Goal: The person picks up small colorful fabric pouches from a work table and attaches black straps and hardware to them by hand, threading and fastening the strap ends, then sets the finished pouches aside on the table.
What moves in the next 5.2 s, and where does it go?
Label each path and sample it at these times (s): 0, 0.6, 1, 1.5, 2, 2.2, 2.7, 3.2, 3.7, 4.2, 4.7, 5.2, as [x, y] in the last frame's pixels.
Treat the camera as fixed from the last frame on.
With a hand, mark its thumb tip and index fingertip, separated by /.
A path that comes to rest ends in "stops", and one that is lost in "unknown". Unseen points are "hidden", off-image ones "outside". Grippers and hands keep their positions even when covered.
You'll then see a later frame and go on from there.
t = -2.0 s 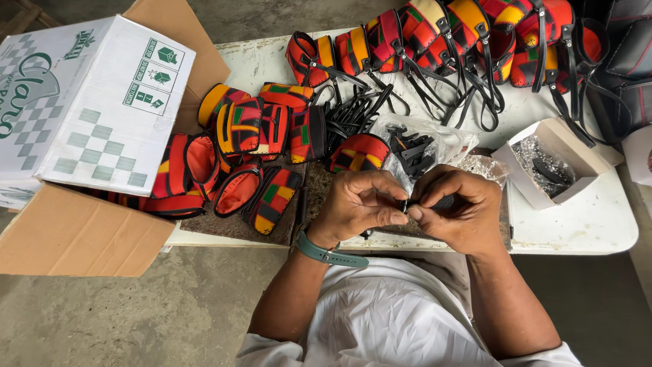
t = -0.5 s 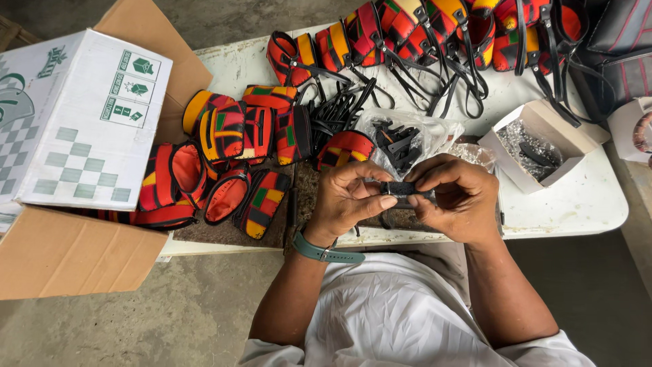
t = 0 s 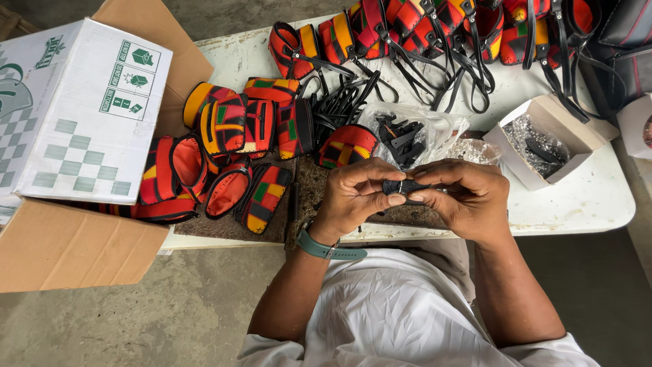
black wrist strap with tab and metal ring: [407, 188] [406, 187] [405, 192] [402, 192] [472, 175] [481, 183] [481, 197] [426, 208] [435, 232] [427, 235] [385, 224] [408, 199]
red patchwork fabric pouch: [347, 147] [347, 147] [347, 147] [347, 147] [347, 147] [347, 147] [360, 172] [385, 153] [396, 145] [394, 142] [382, 139] [392, 132]
left hand: [398, 200]/[401, 177] [396, 201]/[395, 179] [396, 204]/[396, 184] [395, 201]/[394, 181] [390, 134]/[388, 109] [393, 125]/[378, 127] [364, 146]/[358, 152] [375, 148]/[369, 163] [391, 169]/[393, 176] [393, 170]/[393, 174] [354, 161]/[357, 159] [372, 140]/[374, 141]
right hand: [414, 194]/[422, 180] [414, 200]/[422, 186] [415, 201]/[423, 188] [407, 202]/[413, 182] [479, 129]/[476, 124] [495, 132]/[495, 131] [466, 140]/[461, 141] [416, 162]/[408, 160] [409, 174]/[427, 171] [403, 178]/[416, 174] [526, 148]/[531, 148] [535, 148]/[540, 147]

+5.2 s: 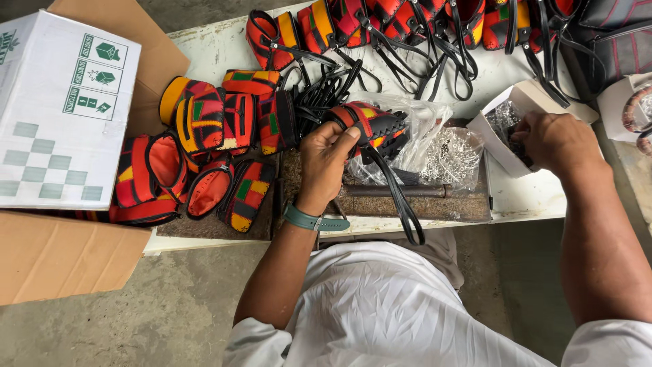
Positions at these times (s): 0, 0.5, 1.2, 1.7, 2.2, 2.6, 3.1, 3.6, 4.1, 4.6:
black wrist strap with tab and metal ring: [394, 191] [401, 198] [401, 218] [425, 210] [426, 209] [424, 222] [435, 221] [387, 236] [392, 201] [377, 125]
red patchwork fabric pouch: [369, 126] [387, 116] [403, 112] [390, 121] [389, 120] [390, 134] [361, 140] [380, 145] [394, 163] [388, 172]
left hand: [355, 132]/[358, 133] [367, 135]/[372, 130] [382, 150]/[382, 152] [394, 158]/[387, 165] [397, 163]/[389, 165] [398, 177]/[390, 177] [380, 170]/[378, 176] [366, 159]/[369, 154] [358, 150]/[366, 150] [373, 161]/[375, 158]
right hand: [519, 134]/[524, 133] [536, 124]/[530, 118] [402, 162]/[419, 149] [408, 163]/[432, 145] [407, 167]/[428, 148] [405, 178]/[406, 144] [394, 171]/[397, 144] [398, 182]/[404, 137] [389, 175]/[407, 139] [391, 172]/[402, 121]

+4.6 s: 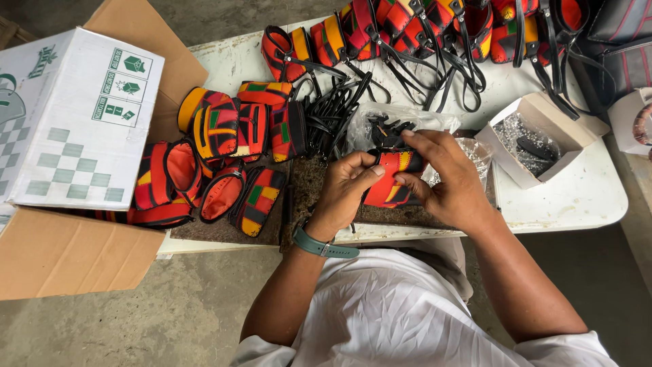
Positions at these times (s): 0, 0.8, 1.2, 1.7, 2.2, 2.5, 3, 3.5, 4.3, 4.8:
black wrist strap with tab and metal ring: [385, 135] [389, 145] [389, 144] [392, 147] [399, 139] [399, 145] [390, 147] [376, 141] [370, 116] [380, 129]
red patchwork fabric pouch: [392, 177] [385, 196] [382, 201] [387, 200] [393, 197] [394, 195] [401, 188] [389, 178] [385, 164] [398, 157]
left hand: [381, 170]/[384, 167] [375, 175]/[381, 176] [380, 182]/[382, 184] [382, 181]/[388, 177] [387, 176]/[392, 174] [388, 181]/[392, 178] [388, 189]/[383, 189] [371, 179]/[367, 178] [372, 171]/[365, 164] [386, 173]/[382, 166]
right hand: [398, 180]/[410, 131] [397, 193]/[394, 175] [392, 197]/[391, 182] [394, 189]/[399, 175] [401, 187]/[403, 177] [400, 187]/[408, 174] [397, 189]/[410, 166] [455, 157]/[460, 144] [522, 136]/[525, 130] [406, 180]/[417, 168]

